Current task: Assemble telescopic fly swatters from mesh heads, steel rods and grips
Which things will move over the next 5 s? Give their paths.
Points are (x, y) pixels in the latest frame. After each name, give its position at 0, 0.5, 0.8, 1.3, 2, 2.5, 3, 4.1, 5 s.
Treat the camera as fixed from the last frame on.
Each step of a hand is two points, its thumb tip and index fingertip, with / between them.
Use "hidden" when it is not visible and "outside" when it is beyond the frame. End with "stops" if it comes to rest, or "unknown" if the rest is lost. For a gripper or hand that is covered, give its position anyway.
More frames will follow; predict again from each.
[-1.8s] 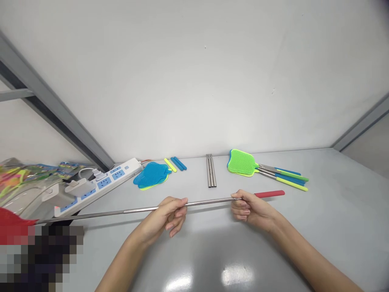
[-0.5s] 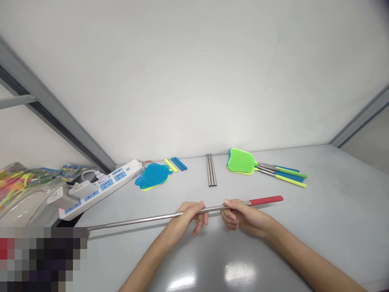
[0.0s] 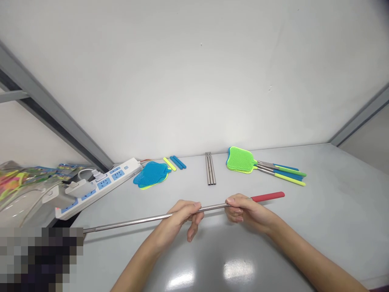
red telescopic fly swatter: (128, 223) (128, 216) (128, 214) (129, 211) (142, 217) (145, 215) (145, 206) (166, 208) (262, 192)
left hand: (200, 202)/(199, 227) (186, 200)/(178, 221) (180, 198)/(171, 219) (172, 197)/(162, 218) (193, 202)/(186, 225) (201, 198)/(203, 221) (192, 193)/(184, 213) (227, 191)/(225, 219) (190, 186)/(204, 189)
right hand: (229, 200)/(244, 211) (237, 192)/(251, 200) (240, 189)/(253, 197) (244, 184)/(258, 193) (232, 198)/(246, 210) (237, 191)/(249, 207) (246, 175)/(257, 191) (229, 200)/(231, 211) (248, 180)/(248, 198)

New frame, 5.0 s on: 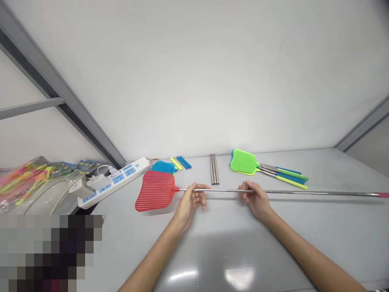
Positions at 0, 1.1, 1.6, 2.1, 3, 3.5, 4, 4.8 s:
red telescopic fly swatter: (261, 191) (263, 198) (263, 197) (250, 190) (245, 200) (246, 200) (246, 201) (256, 198)
left hand: (195, 183)/(208, 187) (175, 183)/(192, 185) (168, 189)/(182, 181) (169, 197)/(185, 188) (174, 203)/(193, 196) (173, 205)/(193, 200) (175, 205)/(196, 202) (182, 196)/(198, 199)
right hand: (249, 180)/(249, 196) (230, 188)/(226, 200) (225, 188)/(230, 205) (224, 185)/(230, 201) (224, 191)/(231, 209) (223, 192)/(228, 211) (222, 193)/(226, 212) (223, 190)/(228, 207)

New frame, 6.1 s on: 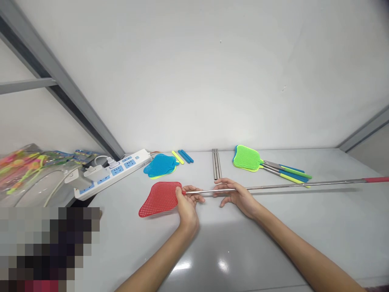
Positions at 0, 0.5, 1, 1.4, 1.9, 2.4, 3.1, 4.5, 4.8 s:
red telescopic fly swatter: (261, 187) (256, 193) (254, 194) (253, 195) (252, 195) (256, 195) (262, 196) stops
left hand: (180, 186)/(192, 191) (184, 192)/(199, 193) (187, 193)/(204, 192) (190, 193)/(208, 192) (192, 193)/(211, 193) (193, 194)/(210, 194) (195, 194)/(214, 197) (195, 191)/(214, 196) (194, 190)/(214, 197)
right hand: (229, 185)/(217, 182) (226, 190)/(212, 182) (225, 191)/(210, 184) (223, 193)/(209, 186) (223, 193)/(209, 186) (222, 193)/(208, 188) (221, 193)/(208, 186) (222, 191)/(209, 185) (222, 190)/(209, 184)

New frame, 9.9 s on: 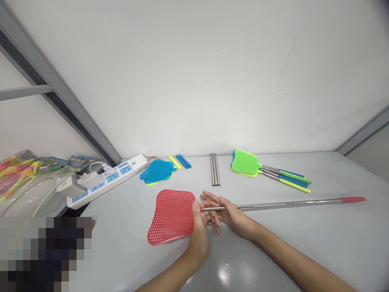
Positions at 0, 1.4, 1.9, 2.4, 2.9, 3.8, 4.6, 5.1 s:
red telescopic fly swatter: (259, 206) (255, 197) (256, 197) (257, 198) (251, 195) (244, 189) (244, 188) (248, 188)
left hand: (197, 201)/(219, 212) (191, 198)/(212, 201) (194, 199)/(216, 202) (194, 198)/(215, 201) (187, 195)/(205, 199) (180, 193)/(195, 196) (181, 192)/(196, 196) (182, 190)/(193, 195)
right hand: (220, 196)/(204, 193) (233, 189)/(238, 208) (229, 190)/(235, 212) (229, 190)/(234, 213) (231, 187)/(238, 204) (240, 181)/(245, 195) stops

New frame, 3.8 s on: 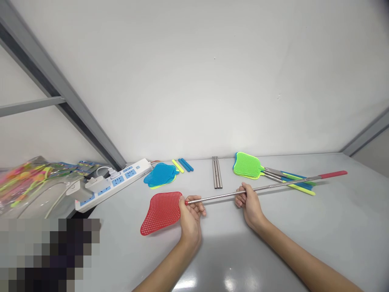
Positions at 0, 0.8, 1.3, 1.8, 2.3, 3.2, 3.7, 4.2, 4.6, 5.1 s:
red telescopic fly swatter: (246, 191) (246, 191) (250, 191) (251, 190) (251, 190) (252, 192) (248, 195) (247, 198) (242, 196) (242, 199)
left hand: (183, 196)/(198, 199) (184, 195)/(199, 199) (184, 193)/(195, 198) (184, 194)/(195, 198) (184, 193)/(193, 199) (189, 195)/(195, 202) (186, 196)/(198, 204) (187, 198)/(199, 205) (187, 197)/(199, 206) (190, 197)/(204, 206)
right hand: (242, 183)/(247, 198) (243, 183)/(247, 198) (243, 184)/(246, 198) (243, 184)/(246, 197) (242, 184)/(246, 197) (242, 187)/(248, 202) (240, 189)/(245, 205) (235, 191)/(240, 209) (233, 191)/(238, 209) (230, 193)/(234, 212)

